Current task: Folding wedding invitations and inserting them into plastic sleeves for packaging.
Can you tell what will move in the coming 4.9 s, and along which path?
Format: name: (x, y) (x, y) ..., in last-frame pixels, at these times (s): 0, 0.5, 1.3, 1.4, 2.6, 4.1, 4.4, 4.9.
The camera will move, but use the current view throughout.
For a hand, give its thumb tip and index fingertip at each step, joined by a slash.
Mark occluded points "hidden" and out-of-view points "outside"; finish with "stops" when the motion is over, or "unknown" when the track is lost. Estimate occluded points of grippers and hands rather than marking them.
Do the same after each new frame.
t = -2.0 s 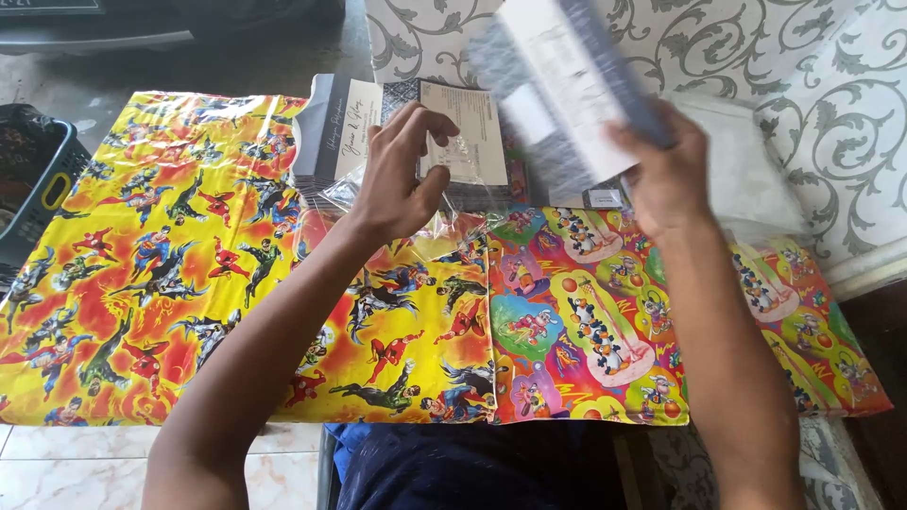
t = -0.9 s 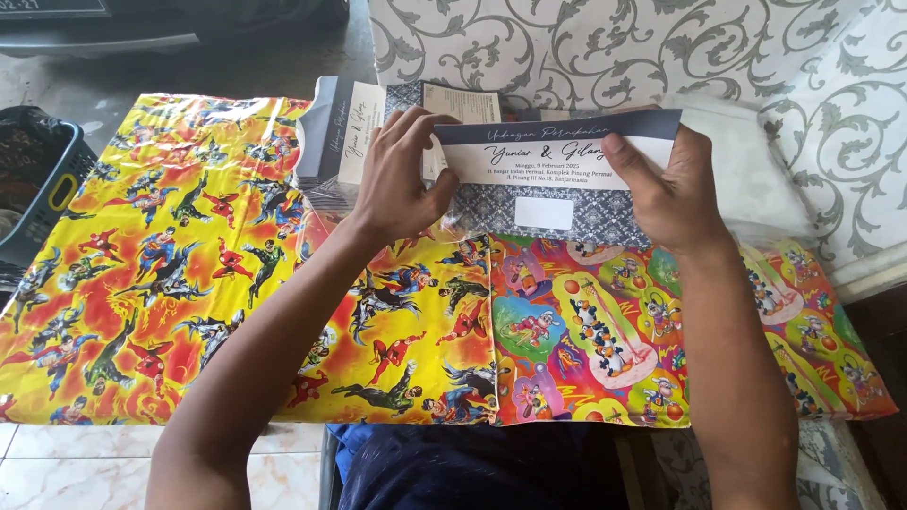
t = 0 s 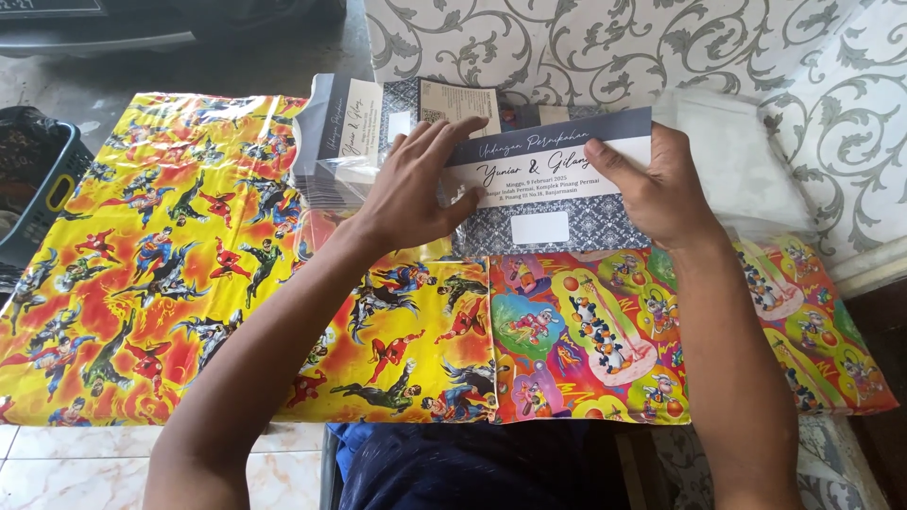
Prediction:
folded navy and cream wedding invitation: (550, 187) (566, 168) (541, 140) (538, 141) (485, 171) (440, 201) stops
clear plastic sleeve: (385, 201) (408, 183) (404, 169) (404, 169) (432, 175) (444, 201) stops
left hand: (471, 195)/(482, 121) (484, 264)/(477, 115) (482, 233)/(464, 100) (481, 234)/(464, 101) (495, 252)/(484, 116) (513, 276)/(523, 157) (504, 274)/(527, 162) (518, 224)/(496, 124)
right hand: (592, 138)/(580, 123) (615, 127)/(611, 113) (637, 115)/(648, 81) (634, 115)/(644, 84) (580, 151)/(584, 141) (528, 193)/(528, 162) (526, 194)/(522, 170) (532, 191)/(528, 179)

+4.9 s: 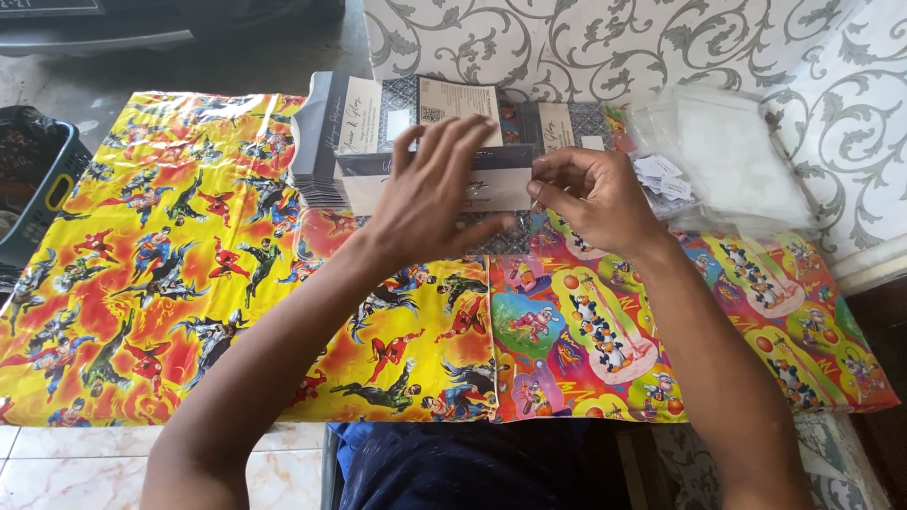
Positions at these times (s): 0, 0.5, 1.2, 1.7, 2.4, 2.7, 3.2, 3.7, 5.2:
small white name label: hidden hidden hidden (678, 185) (630, 146) (565, 175) (530, 179) (534, 168) (484, 239)
left hand: (517, 223)/(495, 122) (482, 163)/(471, 129) (480, 164)/(457, 145) (480, 164)/(454, 156) (474, 155)/(451, 157) (468, 154)/(457, 152) (468, 151)/(457, 150) (468, 150)/(455, 152) (474, 155)/(463, 157)
right hand: (532, 190)/(527, 177) (545, 176)/(537, 169) (672, 202)/(679, 182) (666, 202)/(683, 180) (630, 141)/(637, 139) (577, 167)/(574, 163) (543, 180)/(549, 176) (551, 164)/(556, 153) (511, 229)/(507, 213)

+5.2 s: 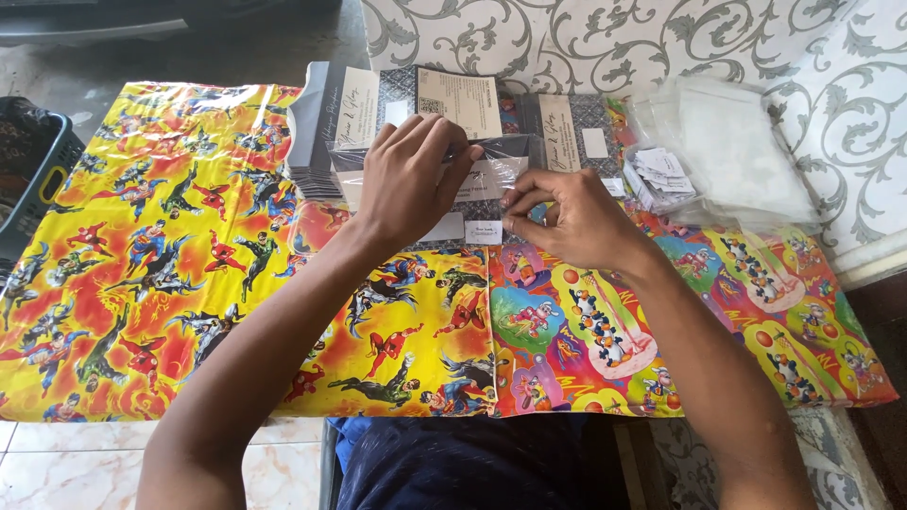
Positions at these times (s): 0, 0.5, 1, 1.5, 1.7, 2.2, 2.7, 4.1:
folded navy and cream wedding invitation: (432, 193) (432, 191) (430, 186) (434, 173) (441, 175) (514, 211) (512, 231) (428, 120)
clear plastic sleeve: (437, 193) (437, 191) (434, 186) (440, 170) (445, 170) (515, 206) (514, 224) (425, 113)
small white name label: (483, 232) (476, 232) (472, 225) (475, 215) (493, 202) (569, 195) (563, 211) (488, 182)
left hand: (473, 146)/(462, 148) (472, 144)/(459, 145) (468, 139)/(454, 141) (451, 120)/(429, 121) (444, 111)/(424, 119) (471, 155)/(465, 114) (461, 136)/(465, 124) (326, 49)/(320, 54)
right hand: (511, 223)/(506, 206) (527, 223)/(498, 204) (516, 227)/(497, 198) (532, 194)/(539, 146) (537, 174)/(536, 167) (583, 128)/(577, 123) (571, 139)/(563, 136) (522, 276)/(532, 269)

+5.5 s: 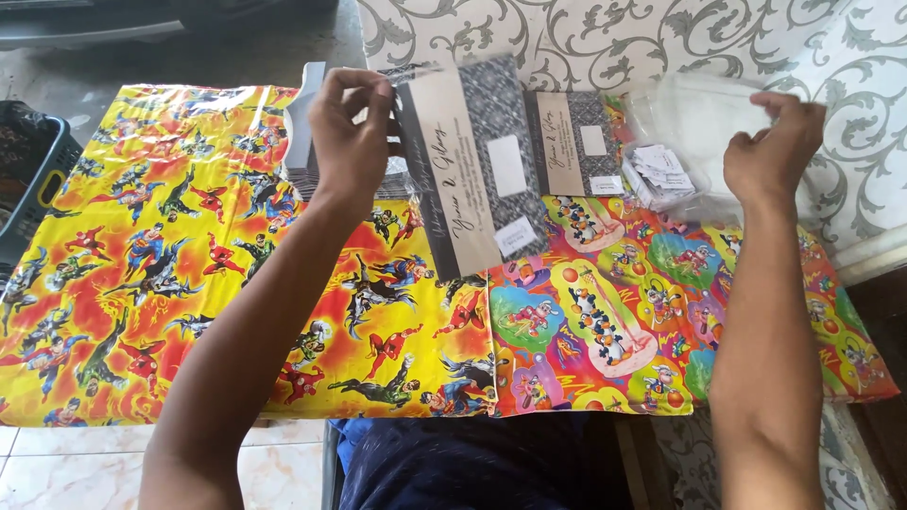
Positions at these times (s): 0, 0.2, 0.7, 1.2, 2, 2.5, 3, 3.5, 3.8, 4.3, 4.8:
folded navy and cream wedding invitation: (471, 167) (491, 188) (495, 227) (547, 269) (562, 282) stops
clear plastic sleeve: (469, 160) (490, 181) (495, 222) (544, 265) (559, 279) (560, 281) (563, 277) stops
small white name label: (514, 235) (530, 259) (519, 295) (600, 318) (616, 320) stops
left hand: (389, 82)/(381, 87) (415, 103)/(407, 107) (443, 122)/(444, 122) (479, 189)/(478, 186) (486, 235)/(487, 224) (486, 231)/(488, 217) (487, 230)/(488, 226) (484, 236)/(486, 233) (490, 236)/(486, 232) (481, 246)/(488, 236) (478, 251)/(490, 237)
right hand: (752, 137)/(755, 97) (756, 136)/(744, 82) (537, 175)/(538, 140) (546, 170)/(542, 164) (549, 205)/(538, 194) (543, 198)/(530, 199) (546, 197)/(527, 199) (543, 201)/(533, 206) (541, 202)/(532, 208) (537, 203)/(531, 206) (544, 209)/(536, 213)

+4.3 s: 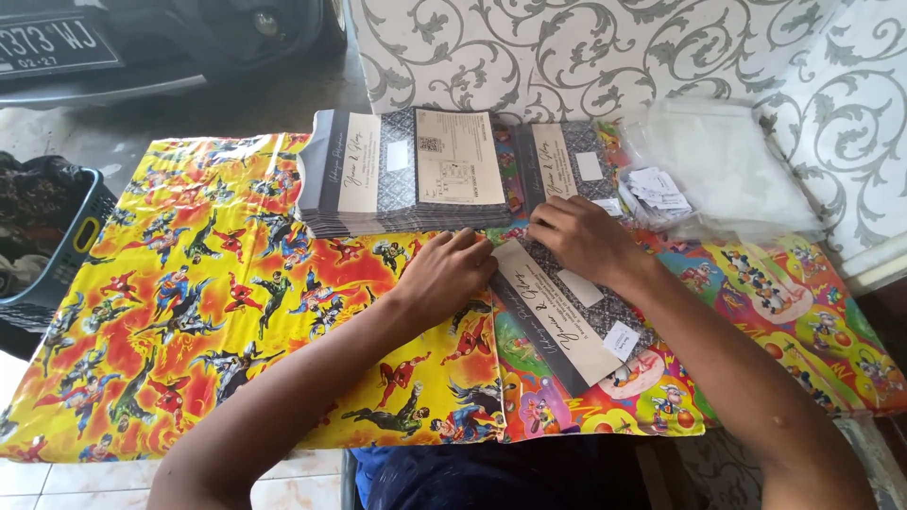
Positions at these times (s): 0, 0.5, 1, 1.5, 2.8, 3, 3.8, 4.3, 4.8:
small white name label: (621, 340) (622, 340) (621, 341) (619, 348) (641, 330) (644, 327) (647, 323) stops
left hand: (484, 274)/(491, 264) (482, 279)/(493, 264) (481, 280)/(492, 264) (470, 294)/(482, 279) (493, 338)/(498, 305) (497, 337)/(500, 306) (495, 334)/(494, 307) (491, 329)/(488, 306) (500, 321)/(494, 306)
right hand: (537, 230)/(532, 233) (543, 236)/(536, 240) (562, 254)/(542, 244) (559, 253)/(548, 249) (494, 277)/(536, 272) (508, 256)/(549, 257) (530, 232)/(559, 240) (489, 288)/(531, 285) (497, 268)/(548, 271)

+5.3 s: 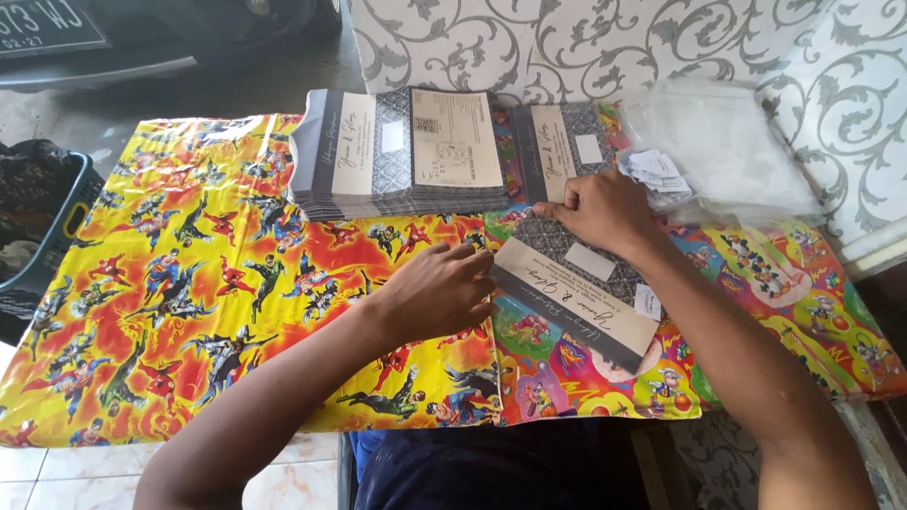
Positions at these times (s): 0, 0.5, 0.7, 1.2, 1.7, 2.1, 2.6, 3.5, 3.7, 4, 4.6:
right hand: (535, 207)/(581, 219) (496, 256)/(549, 255) (483, 274)/(536, 273) (492, 257)/(544, 259) (520, 211)/(571, 224) (520, 207)/(569, 221) (490, 261)/(536, 259) (520, 207)/(568, 221) (496, 252)/(545, 255) (494, 251)/(544, 258) (534, 205)/(564, 227)

